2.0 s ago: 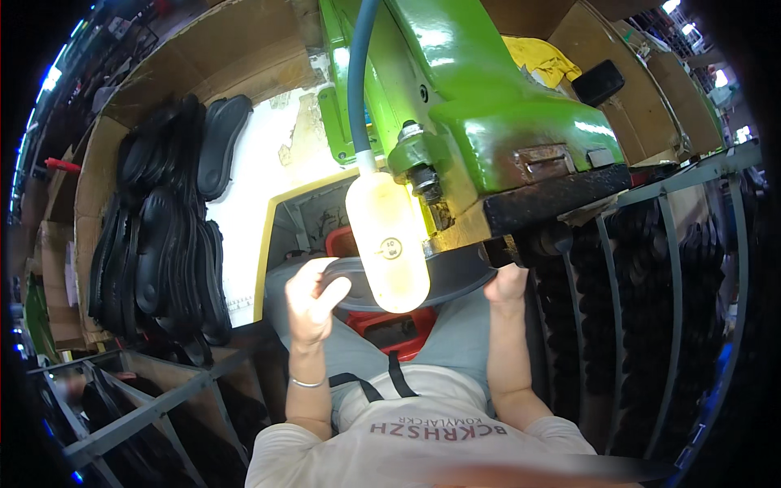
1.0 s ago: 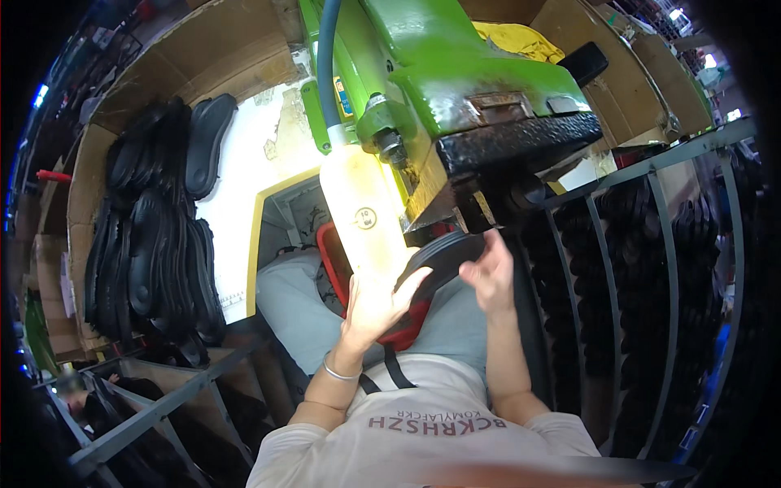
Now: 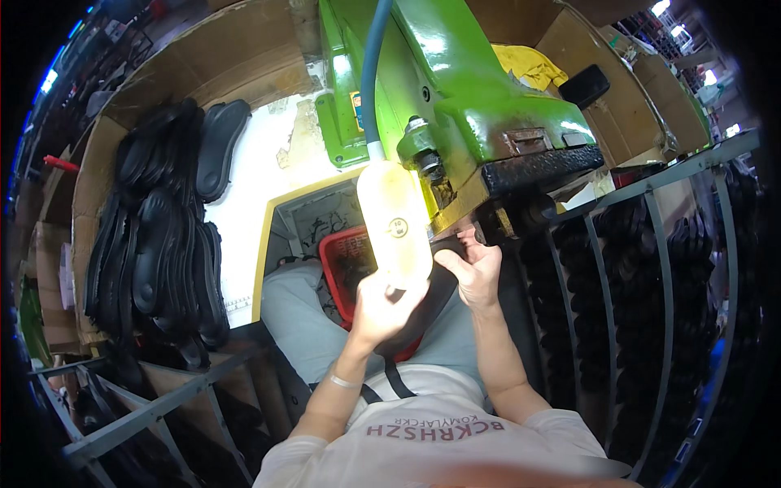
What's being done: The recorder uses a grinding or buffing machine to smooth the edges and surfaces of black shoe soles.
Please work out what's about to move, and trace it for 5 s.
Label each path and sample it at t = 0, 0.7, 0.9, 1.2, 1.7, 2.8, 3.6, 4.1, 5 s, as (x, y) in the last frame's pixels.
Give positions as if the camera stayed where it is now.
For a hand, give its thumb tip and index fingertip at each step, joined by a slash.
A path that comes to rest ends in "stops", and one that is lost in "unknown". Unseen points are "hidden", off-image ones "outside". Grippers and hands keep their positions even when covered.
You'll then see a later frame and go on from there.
black shoe sole: (427, 296) (451, 291) (468, 284) (473, 279) (390, 283) (502, 104) (490, 99) hidden hidden
black shoe sole: (220, 149) (220, 149) (220, 149) (220, 149) (220, 149) (220, 149) (325, 280) (419, 307) (474, 267)
left hand: (421, 284)/(413, 264) (414, 276)/(407, 265) (428, 262)/(424, 253) (421, 274)/(410, 256) (334, 286)/(327, 279) (228, 173)/(203, 166) (290, 307)/(289, 279) (410, 316)/(400, 250) (421, 269)/(409, 255)
right hand: (437, 256)/(446, 232) (481, 330)/(484, 314) (480, 328)/(478, 315) (526, 296)/(524, 284) (453, 253)/(461, 208) (512, 154)/(527, 137) (405, 282)/(404, 283) (439, 331)/(430, 309) (524, 263)/(529, 239)

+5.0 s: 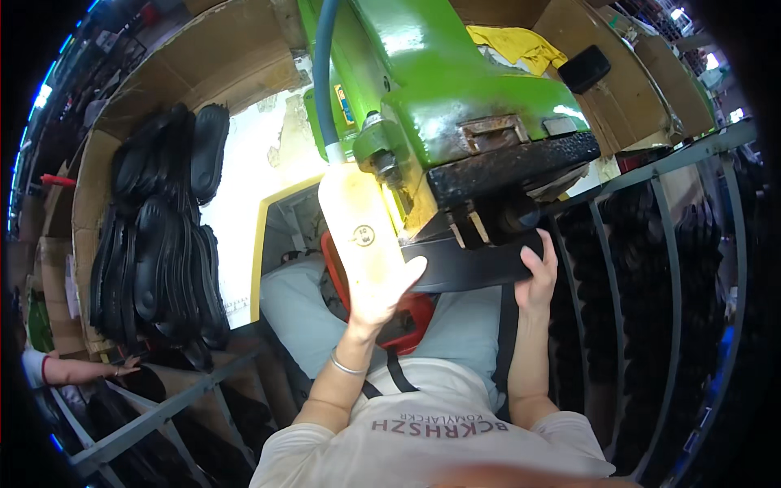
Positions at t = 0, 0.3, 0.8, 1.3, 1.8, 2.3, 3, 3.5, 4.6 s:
black shoe sole: (470, 262) (416, 270) (415, 294) (465, 280) (442, 299) (451, 265) (412, 297) (436, 288) (489, 71)
left hand: (415, 265)/(402, 251) (352, 293)/(342, 272) (413, 265)/(411, 250) (420, 272)/(415, 262) (407, 275)/(402, 264) (399, 268)/(389, 244) (403, 334)/(393, 326) (434, 275)/(428, 255) (271, 253)/(253, 248)
right hand: (525, 255)/(530, 230) (476, 248)/(483, 221) (423, 270)/(432, 245) (511, 296)/(515, 281) (474, 344)/(475, 320) (529, 210)/(528, 199) (411, 255)/(429, 204) (425, 253)/(459, 227) (469, 172)/(479, 157)

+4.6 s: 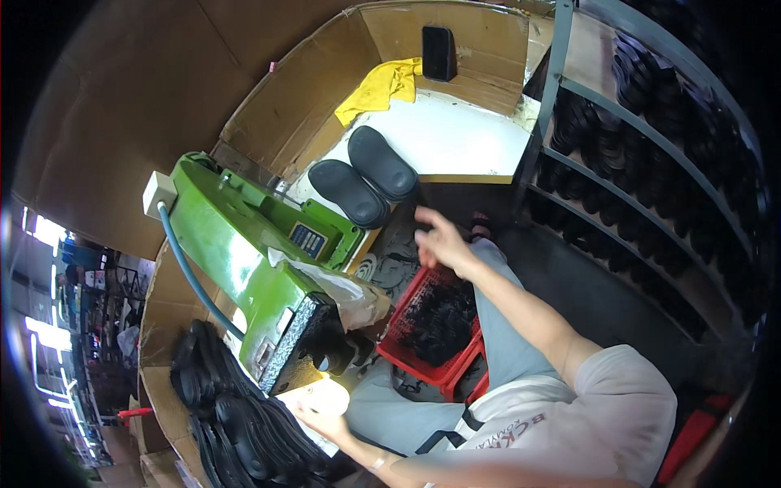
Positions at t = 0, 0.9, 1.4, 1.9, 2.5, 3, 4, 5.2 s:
black shoe sole: hidden (438, 359) (426, 331) (373, 381) (425, 359) (431, 334) (418, 374) hidden
left hand: (325, 390)/(311, 394) (429, 329)/(424, 325) (421, 333)/(418, 337) (364, 394)/(353, 384) (422, 328)/(417, 323) (412, 354)/(392, 349) (433, 365)/(420, 355) (265, 464)/(255, 466)
right hand: (415, 236)/(419, 213) (488, 372)/(475, 349) (484, 240)/(484, 222) (427, 312)/(417, 278) (442, 345)/(440, 313) (503, 283)/(494, 271) (413, 348)/(423, 331) (381, 243)/(383, 226)

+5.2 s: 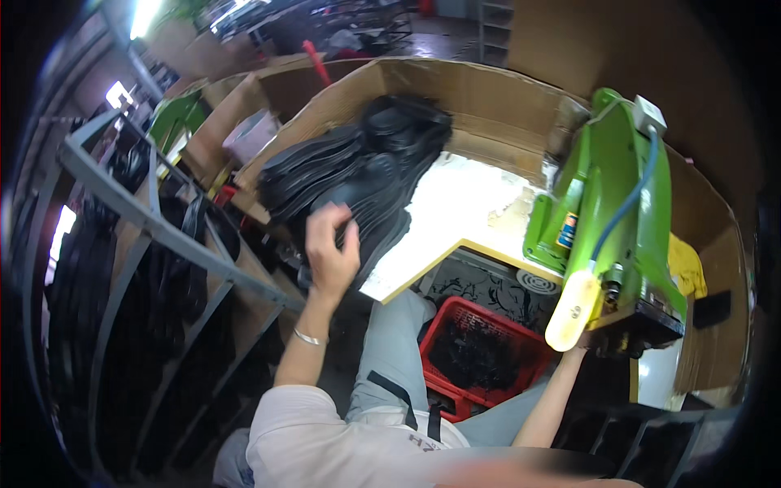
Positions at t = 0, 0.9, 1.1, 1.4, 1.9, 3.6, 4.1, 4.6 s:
black shoe sole: (354, 195) (453, 322) (499, 384) (525, 401) (545, 398) (519, 397) (495, 393) (475, 375)
thin black rubber strip: hidden hidden hidden hidden hidden hidden (552, 460) (566, 438)
left hand: (349, 225)/(346, 216) (421, 334)/(426, 315) (483, 379)/(497, 344) (554, 388)/(556, 382) (535, 359)/(532, 354) (499, 344)/(499, 338) (469, 358)/(475, 345) (459, 342)/(459, 325)
right hand: (585, 304)/(594, 301) (529, 376)/(508, 369) (516, 413)/(521, 396) (490, 425)/(509, 407) (560, 434)/(577, 425) (549, 446)/(555, 434) (555, 440)/(545, 437) (550, 430)/(555, 421)

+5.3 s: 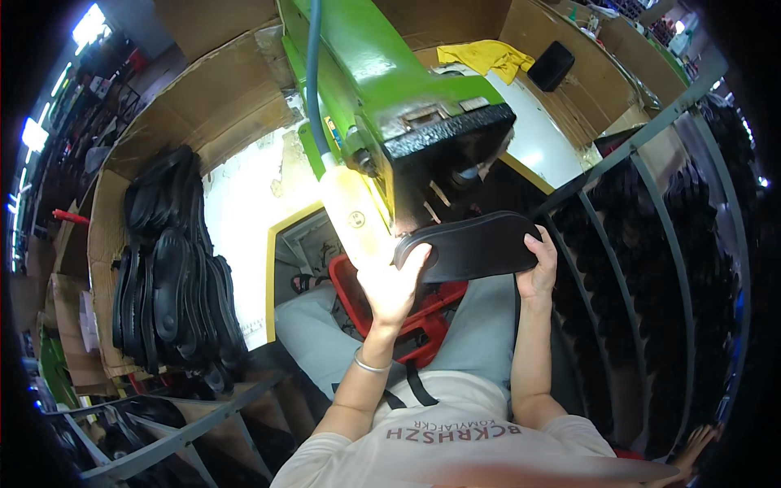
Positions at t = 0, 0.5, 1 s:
black shoe sole: (470, 248) (427, 264) (405, 284)
left hand: (424, 254)/(405, 248) (359, 268)/(343, 263) (383, 310)/(375, 295)
right hand: (528, 237)/(527, 228) (484, 236)/(489, 222) (417, 246)/(436, 222)

